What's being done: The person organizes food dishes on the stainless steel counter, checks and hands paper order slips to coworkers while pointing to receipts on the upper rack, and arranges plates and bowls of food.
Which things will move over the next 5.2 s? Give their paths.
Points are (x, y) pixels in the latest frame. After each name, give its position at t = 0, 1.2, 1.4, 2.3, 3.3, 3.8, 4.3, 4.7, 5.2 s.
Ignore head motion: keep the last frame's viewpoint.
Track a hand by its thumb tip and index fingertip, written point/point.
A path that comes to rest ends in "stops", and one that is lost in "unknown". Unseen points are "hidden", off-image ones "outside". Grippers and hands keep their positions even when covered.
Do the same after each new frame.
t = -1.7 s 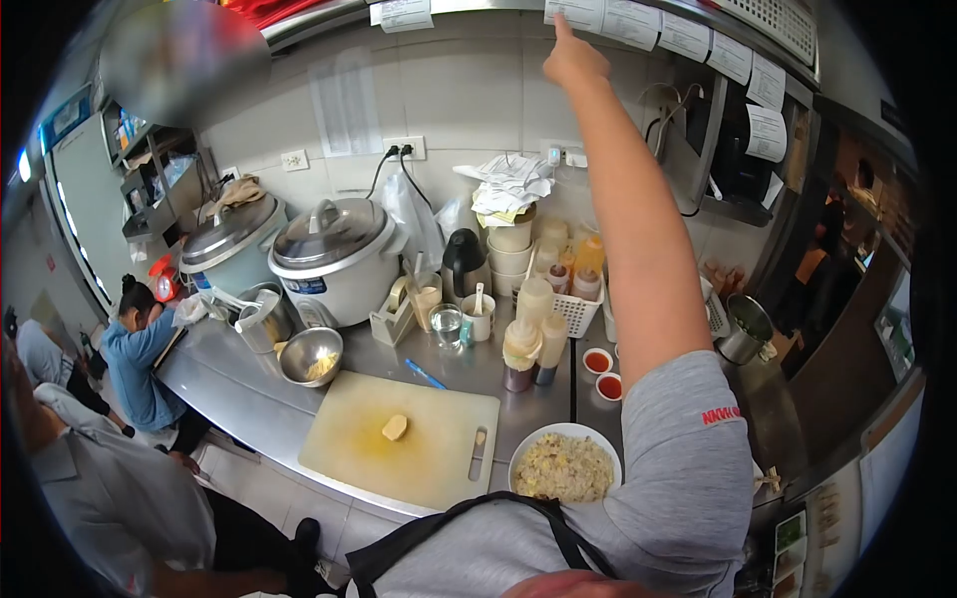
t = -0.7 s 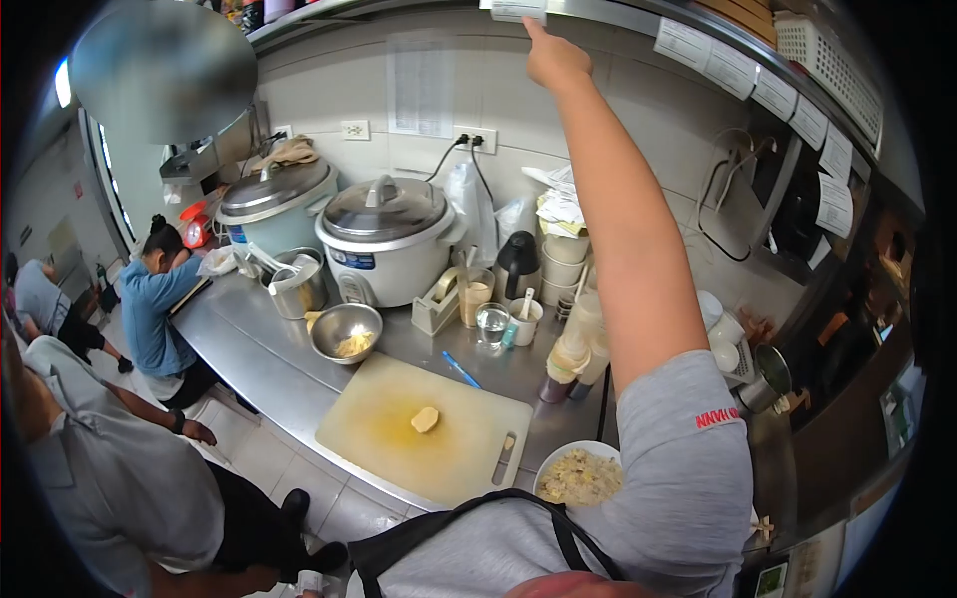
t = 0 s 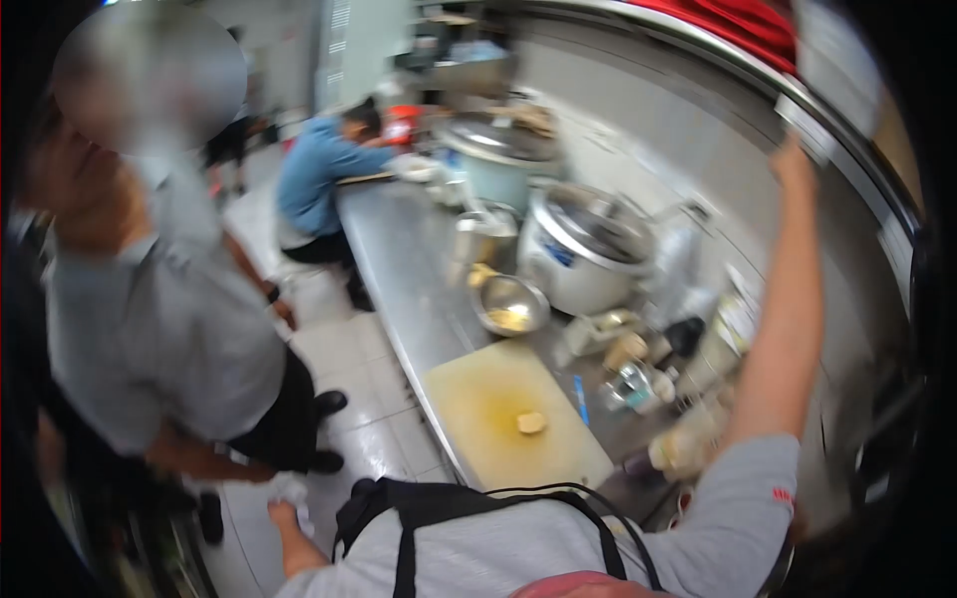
white printed order slip: (290, 493) hidden hidden hidden (320, 479) (326, 490) (320, 494) (318, 500) (312, 489)
left hand: (280, 495)/(273, 493) (452, 328)/(464, 319) (686, 194)/(702, 211) (316, 319)/(321, 303) (306, 456)/(298, 443) (292, 355)/(289, 337) (287, 361)/(283, 345) (284, 369)/(277, 355) (306, 492)/(297, 487)
right hand: (785, 147)/(792, 131) (502, 413)/(499, 412) (598, 400)/(592, 395) unknown

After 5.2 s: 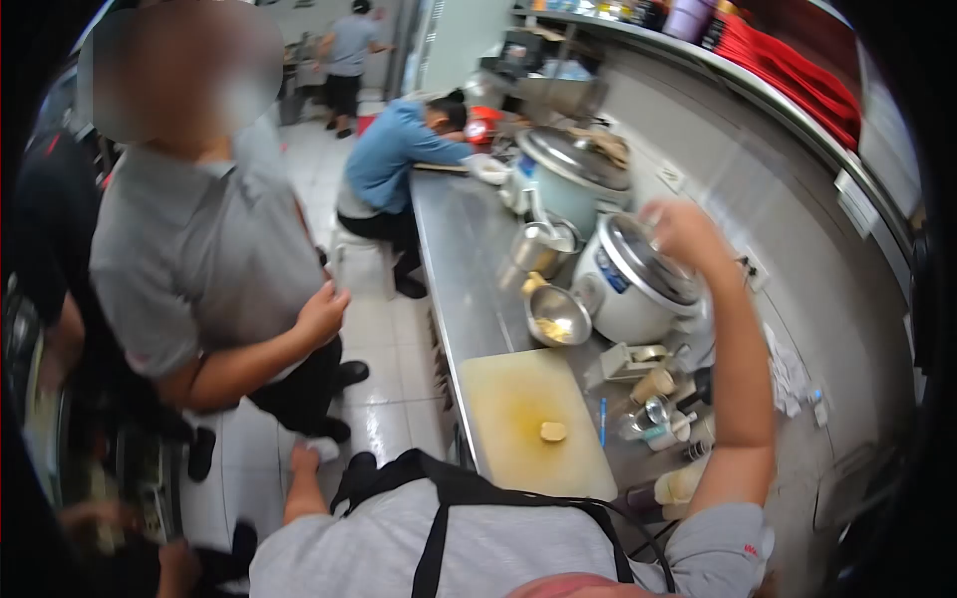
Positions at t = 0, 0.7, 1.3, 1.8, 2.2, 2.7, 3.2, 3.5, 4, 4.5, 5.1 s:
white printed order slip: (320, 448) (391, 404) (423, 374) (456, 351) (647, 354) (889, 293) (898, 291) (898, 288) (898, 288) hidden hidden
curled white order slip: hidden hidden hidden (450, 297) (451, 312) (414, 345) (409, 346) (415, 346) (391, 349) (362, 296) (320, 269)
small white order slip: hidden hidden hidden (451, 269) (446, 283) (437, 358) (424, 339) (416, 326) (382, 326) (348, 267) (319, 235)
left hand: (312, 450)/(304, 443) (372, 409)/(376, 402) (401, 322)/(442, 355) (435, 294)/(444, 292) (429, 314)/(436, 309) (400, 345)/(403, 344) (395, 349)/(397, 348) (402, 348)/(406, 344) (378, 351)/(381, 349) (347, 315)/(356, 309) (305, 291)/(312, 292)
right hand: (668, 234)/(655, 219) (421, 418)/(427, 418) (432, 376)/(425, 374) (480, 377)/(478, 358) (671, 380)/(673, 355) (890, 318)/(907, 302) (891, 311)/(909, 309) (853, 310)/(870, 306) (823, 251)/(839, 230) (445, 279)/(433, 300) (328, 229)/(323, 241)

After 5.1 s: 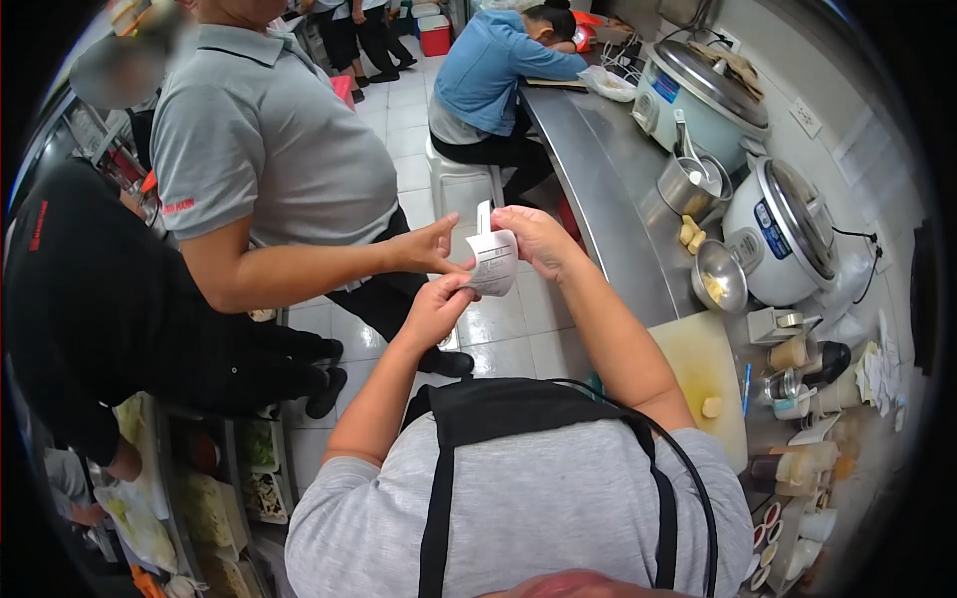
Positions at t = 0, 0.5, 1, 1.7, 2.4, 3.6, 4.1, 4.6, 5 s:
curled white order slip: (492, 263) (472, 260) (486, 228) (310, 308) (257, 272) (69, 109) hidden hidden hidden
small white order slip: (484, 217) (458, 215) (530, 182) (426, 212) hidden hidden hidden hidden hidden
left hand: (472, 292)/(481, 292) (452, 279)/(459, 277) (466, 248)/(476, 244) (306, 339)/(312, 323) (251, 307)/(258, 298) unknown
right hand: (499, 209)/(488, 222) (464, 209)/(464, 216) (541, 184)/(543, 184) (442, 206)/(427, 201) (260, 271)/(254, 250) (253, 149)/(248, 143) (232, 168)/(229, 167) (239, 168)/(236, 167) (243, 176)/(240, 177)

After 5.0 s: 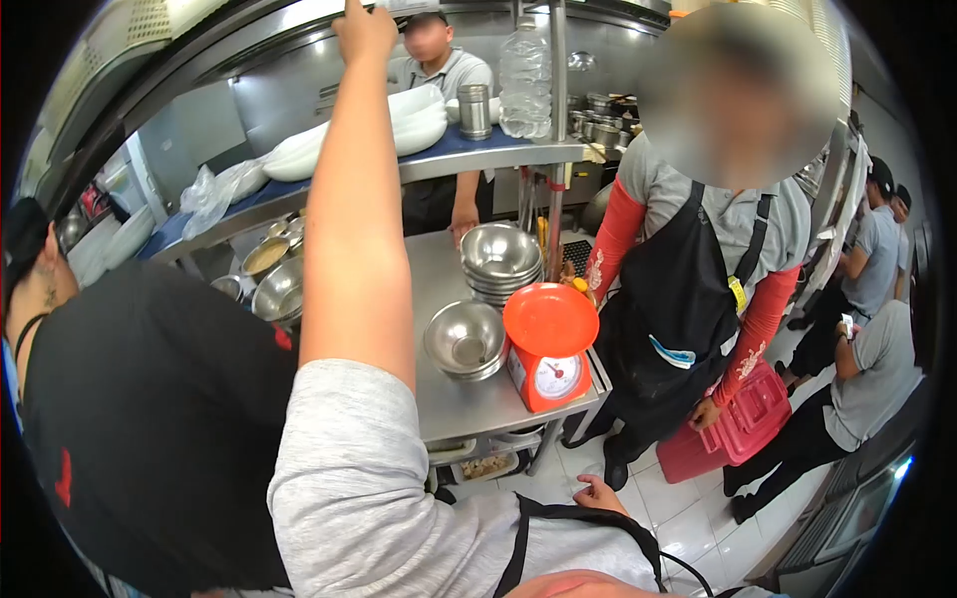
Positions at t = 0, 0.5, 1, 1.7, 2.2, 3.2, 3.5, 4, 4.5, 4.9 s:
left hand: (368, 11)/(358, 2) (481, 513)/(483, 517) outside unknown
right hand: (577, 499)/(581, 481) (561, 523)/(563, 520) (413, 572)/(420, 570) unknown

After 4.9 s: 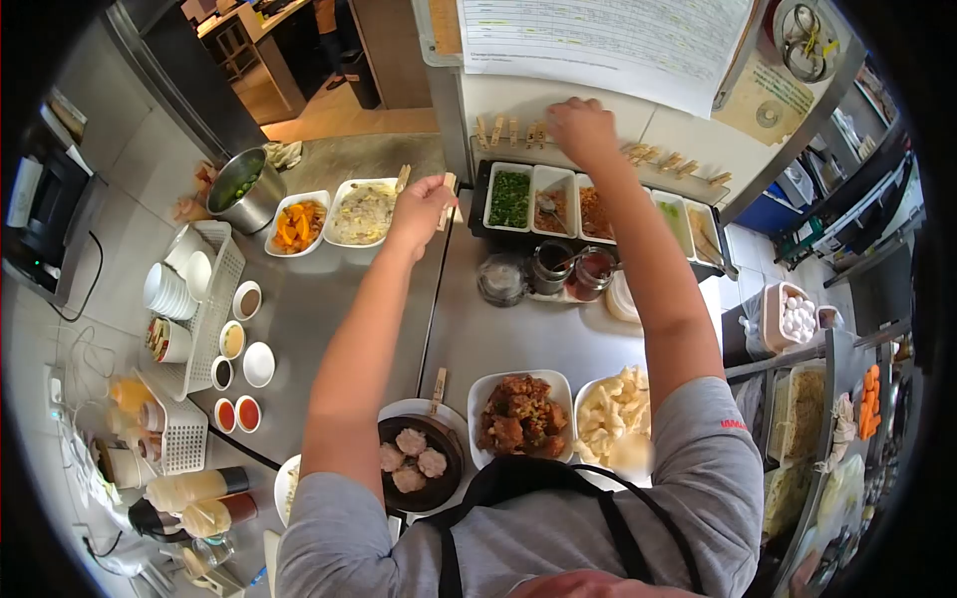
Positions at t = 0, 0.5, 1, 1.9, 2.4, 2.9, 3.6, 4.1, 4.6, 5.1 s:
wooden clothespin: (502, 159) (573, 133) (573, 133) hidden hidden hidden hidden hidden hidden hidden
wooden clothespin: (447, 200) (449, 142) hidden hidden hidden hidden hidden hidden hidden hidden
left hand: (446, 187)/(449, 178) (451, 133)/(446, 123) (489, 129)/(493, 121) unknown
right hand: (550, 125)/(555, 113) (509, 123)/(507, 123) (514, 128)/(514, 128) (390, 375)/(387, 335) (376, 390)/(375, 330) (381, 393)/(373, 331) outside outside unknown

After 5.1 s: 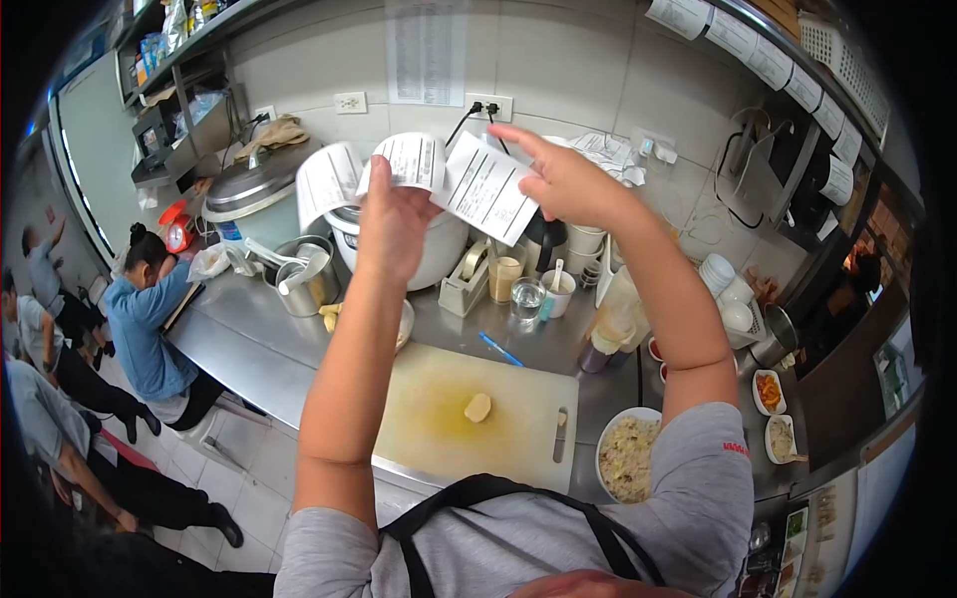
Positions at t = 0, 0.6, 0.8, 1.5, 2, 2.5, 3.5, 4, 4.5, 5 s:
white printed order slip: (489, 187) (609, 3) outside hidden hidden hidden hidden hidden hidden hidden
curled white order slip: (407, 163) (336, 281) (312, 326) (205, 465) (151, 547) hidden hidden hidden hidden hidden
curled white order slip: (327, 182) (289, 284) (267, 318) (221, 464) (137, 506) (142, 581) outside (105, 517) (98, 466) (91, 479)
left hand: (381, 164)/(415, 157) (310, 279)/(324, 266) (292, 322)/(302, 312) (230, 486)/(229, 488) (139, 541)/(144, 535) unknown
right hand: (534, 177)/(498, 126) (636, 20)/(625, 8) outside (192, 481)/(199, 458) (134, 503)/(135, 497) (134, 576)/(131, 572) unknown

